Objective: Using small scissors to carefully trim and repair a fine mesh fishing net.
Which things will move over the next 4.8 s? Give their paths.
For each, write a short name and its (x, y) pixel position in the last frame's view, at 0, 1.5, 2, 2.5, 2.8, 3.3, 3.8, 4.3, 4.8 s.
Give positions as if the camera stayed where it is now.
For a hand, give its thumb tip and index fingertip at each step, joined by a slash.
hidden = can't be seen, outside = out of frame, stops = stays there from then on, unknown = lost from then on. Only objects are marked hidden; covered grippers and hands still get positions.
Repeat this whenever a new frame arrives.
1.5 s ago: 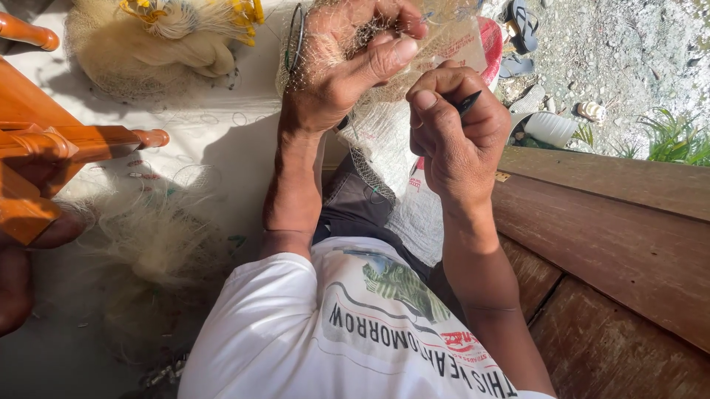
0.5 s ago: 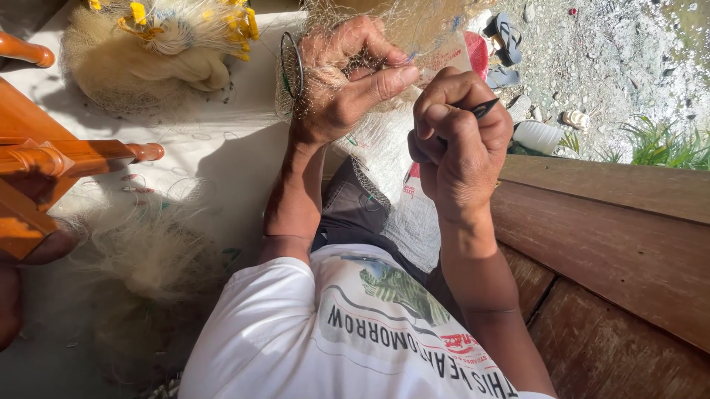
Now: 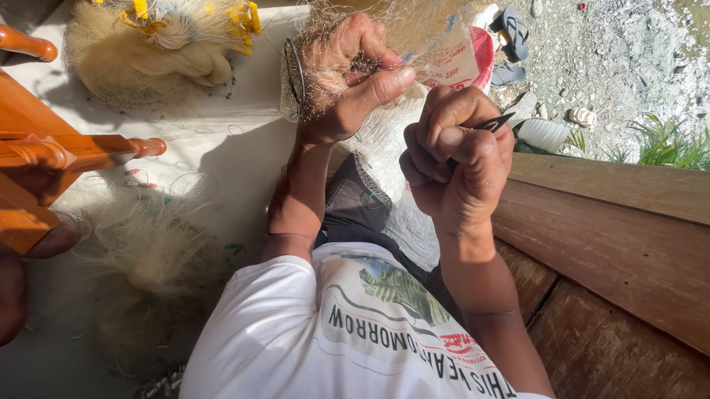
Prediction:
fine mesh fishing net: (355, 44) (353, 19) (449, 23) (417, 17) (415, 6) (432, 36) (463, 3) (404, 54) (421, 50)
small black-handled scissors: hidden hidden hidden hidden hidden hidden (460, 206) (432, 199) (462, 137)
dark slim netting needle: (479, 130) (516, 191) (385, 60) (376, 61) (374, 49) (396, 65) (413, 46) (357, 97) (400, 80)
white and red feed sack: (402, 161) (402, 161) (402, 161) (402, 161) (462, 141) (456, 156) (470, 142) stops
left hand: (405, 77)/(389, 73) (333, 43)/(330, 28) (393, 88)/(376, 50) (384, 55)/(354, 28) (382, 43)/(357, 21) (405, 54)/(388, 39) (424, 44)/(411, 26) (363, 94)/(348, 84) (414, 78)/(391, 74)
right hand: (446, 133)/(445, 145) (511, 193)/(511, 160) (357, 112)/(409, 60) (488, 151)/(497, 135) (425, 160)/(423, 157) (427, 192)/(426, 187) (464, 215)/(460, 193) (440, 225)/(424, 176) (414, 147)/(424, 107)

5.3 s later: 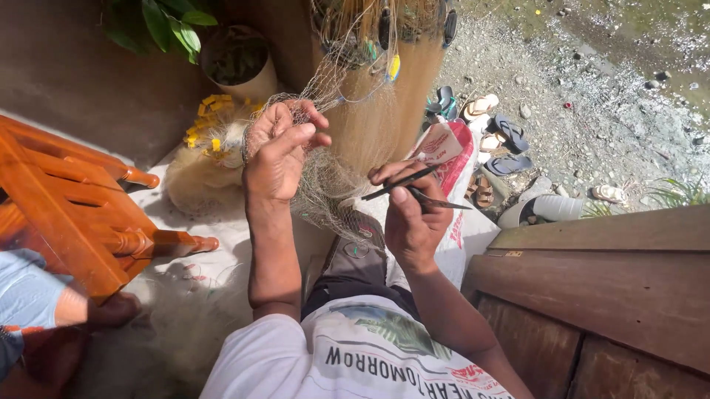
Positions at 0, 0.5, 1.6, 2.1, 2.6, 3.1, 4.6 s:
fine mesh fishing net: (327, 127) (339, 121) (321, 121) (316, 126) (310, 121) (302, 133) (308, 127)
small black-handled scissors: (427, 201) (431, 246) (406, 209) (356, 174) (384, 156) (375, 164) (369, 149)
dark slim netting needle: (401, 182) (396, 234) (374, 199) (323, 166) (305, 161) (304, 162) (330, 156)
left hand: (311, 129)/(286, 141) (309, 113)/(342, 90) (326, 136)/(333, 118) (307, 140)/(332, 131) (298, 125)/(312, 123) (303, 126)/(318, 123) (333, 136)/(338, 135)
right hand: (394, 188)/(389, 184) (391, 242)/(388, 231) (368, 211)/(376, 208) (323, 176)/(330, 182) (384, 165)/(368, 143) (395, 189)/(368, 154) (367, 175)/(379, 144)

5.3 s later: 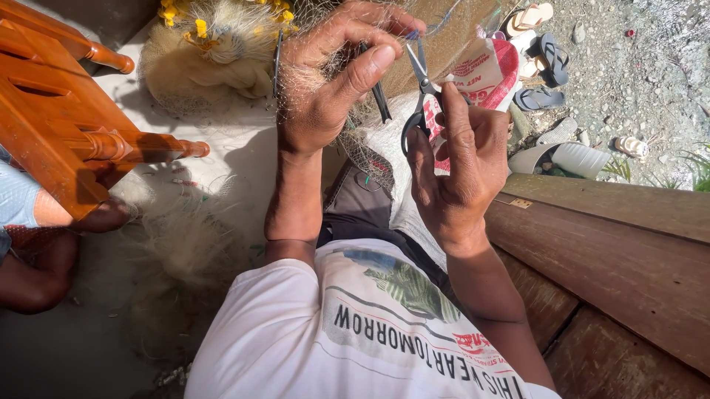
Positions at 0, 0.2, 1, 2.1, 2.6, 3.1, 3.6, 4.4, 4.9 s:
fine mesh fishing net: (349, 44) (352, 45) (353, 48) (359, 50) (352, 43) (401, 54) (419, 49) (438, 61) (429, 64)
small black-handled scissors: (426, 89) (428, 92) (426, 90) (427, 92) (478, 168) (459, 227) (436, 207) (408, 212) (393, 214)
dark slim netting needle: (377, 94) (379, 94) (380, 96) (383, 99) (366, 83) (389, 62) (378, 48) (400, 65) (396, 73)
left hand: (389, 58)/(396, 57) (389, 58)/(397, 57) (393, 64)/(401, 63) (397, 73)/(407, 69) (365, 41)/(377, 40) (390, 10)/(387, 8) outside outside/(410, 4) (403, 5)/(406, 14)
right hand: (414, 129)/(445, 89) (416, 129)/(447, 91) (417, 131)/(448, 90) (423, 125)/(448, 91) (467, 176)/(487, 153) (468, 237)/(482, 227) (455, 227)/(470, 209) (425, 213)/(425, 213) (431, 214)/(430, 201)

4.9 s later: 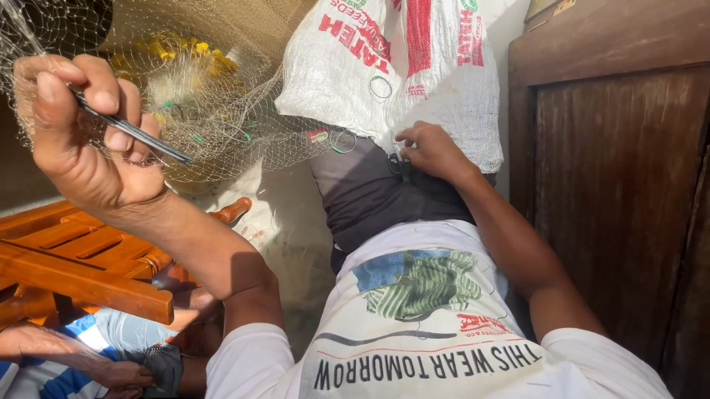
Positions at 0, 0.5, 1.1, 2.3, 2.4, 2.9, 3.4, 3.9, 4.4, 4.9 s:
fine mesh fishing net: (161, 89) (129, 92) (31, 79) (27, 62) (43, 55) (18, 63) (11, 71) outside outside outside
dark slim netting needle: (131, 130) (146, 114) (130, 137) (143, 49) (164, 56) (130, 48) (237, 23) outside (58, 24) (81, 20)
white and red feed sack: (399, 72) (407, 47) (239, 171) stops
left hand: (43, 86)/(67, 83) (71, 71)/(80, 61) (70, 108)/(87, 85) (28, 95)/(49, 97) (34, 83)/(63, 78) outside/(48, 69) (46, 118)/(76, 71) outside outside outside/(21, 123)
right hand: (405, 155)/(397, 142) (402, 168)/(397, 162) (104, 183)/(35, 135) (121, 29)/(115, 32) (143, 57)/(141, 56) (88, 45)/(69, 21) (184, 38)/outside (74, 48)/outside (56, 73)/(30, 57) (71, 72)/(36, 41)

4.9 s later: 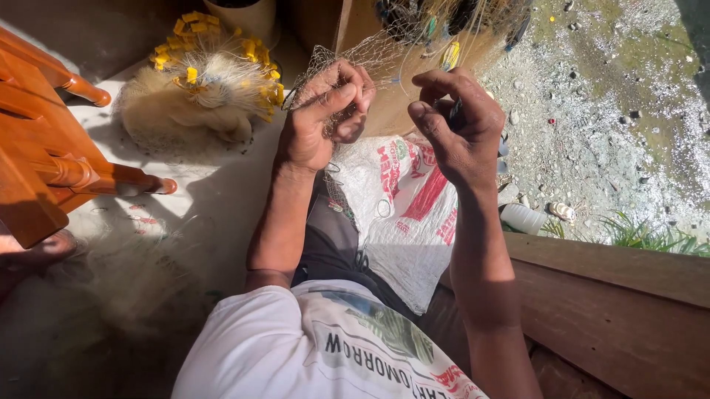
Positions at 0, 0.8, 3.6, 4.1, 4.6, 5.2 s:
fine mesh fishing net: (355, 67) (371, 79) (361, 86) (384, 132) (369, 104) (367, 77)
small black-handled scissors: (362, 258) (362, 258) (362, 258) (379, 246) (388, 252) (439, 200)
left hand: (352, 91)/(357, 95) (370, 93)/(372, 96) (373, 104)/(377, 95) (378, 99)/(379, 88) (384, 96)/(386, 88) (384, 112)/(376, 109)
right hand: (410, 107)/(415, 86) (418, 124)/(425, 120) unknown

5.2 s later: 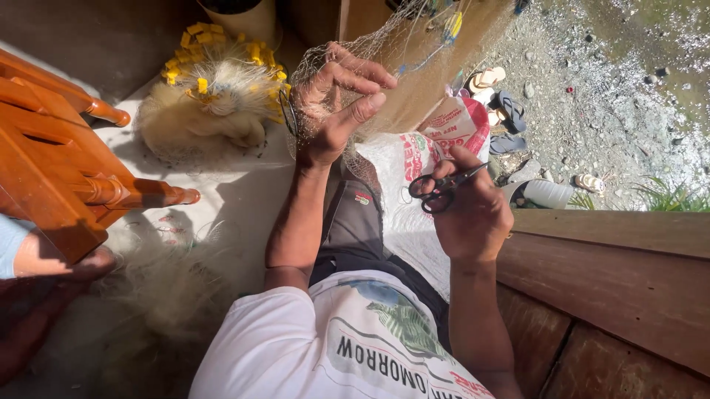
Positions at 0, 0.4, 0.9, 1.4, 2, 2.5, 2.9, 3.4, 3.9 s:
fine mesh fishing net: (361, 67) (371, 74) (358, 46) (381, 54) (374, 42) (370, 64) (358, 69) (356, 65) (350, 63)
small black-handled scissors: (444, 186) (424, 113) (398, 122) (415, 115) (429, 107) (420, 114) (411, 112) (407, 106) (417, 165)
left hand: (382, 101)/(373, 99) (387, 106)/(382, 101) (363, 84)/(356, 71) (384, 85)/(394, 69) (383, 56)/(384, 62) (388, 93)/(393, 92) (382, 101)/(389, 98) (375, 91)/(382, 87) (360, 90)/(371, 81)
right hand: (475, 186)/(459, 152) (407, 90)/(407, 86) (410, 91)/(393, 77) (413, 91)/(412, 94) (423, 93)/(420, 90) (421, 97)/(417, 95) (411, 96)/(407, 95) (409, 91)/(402, 81) (426, 180)/(417, 135)

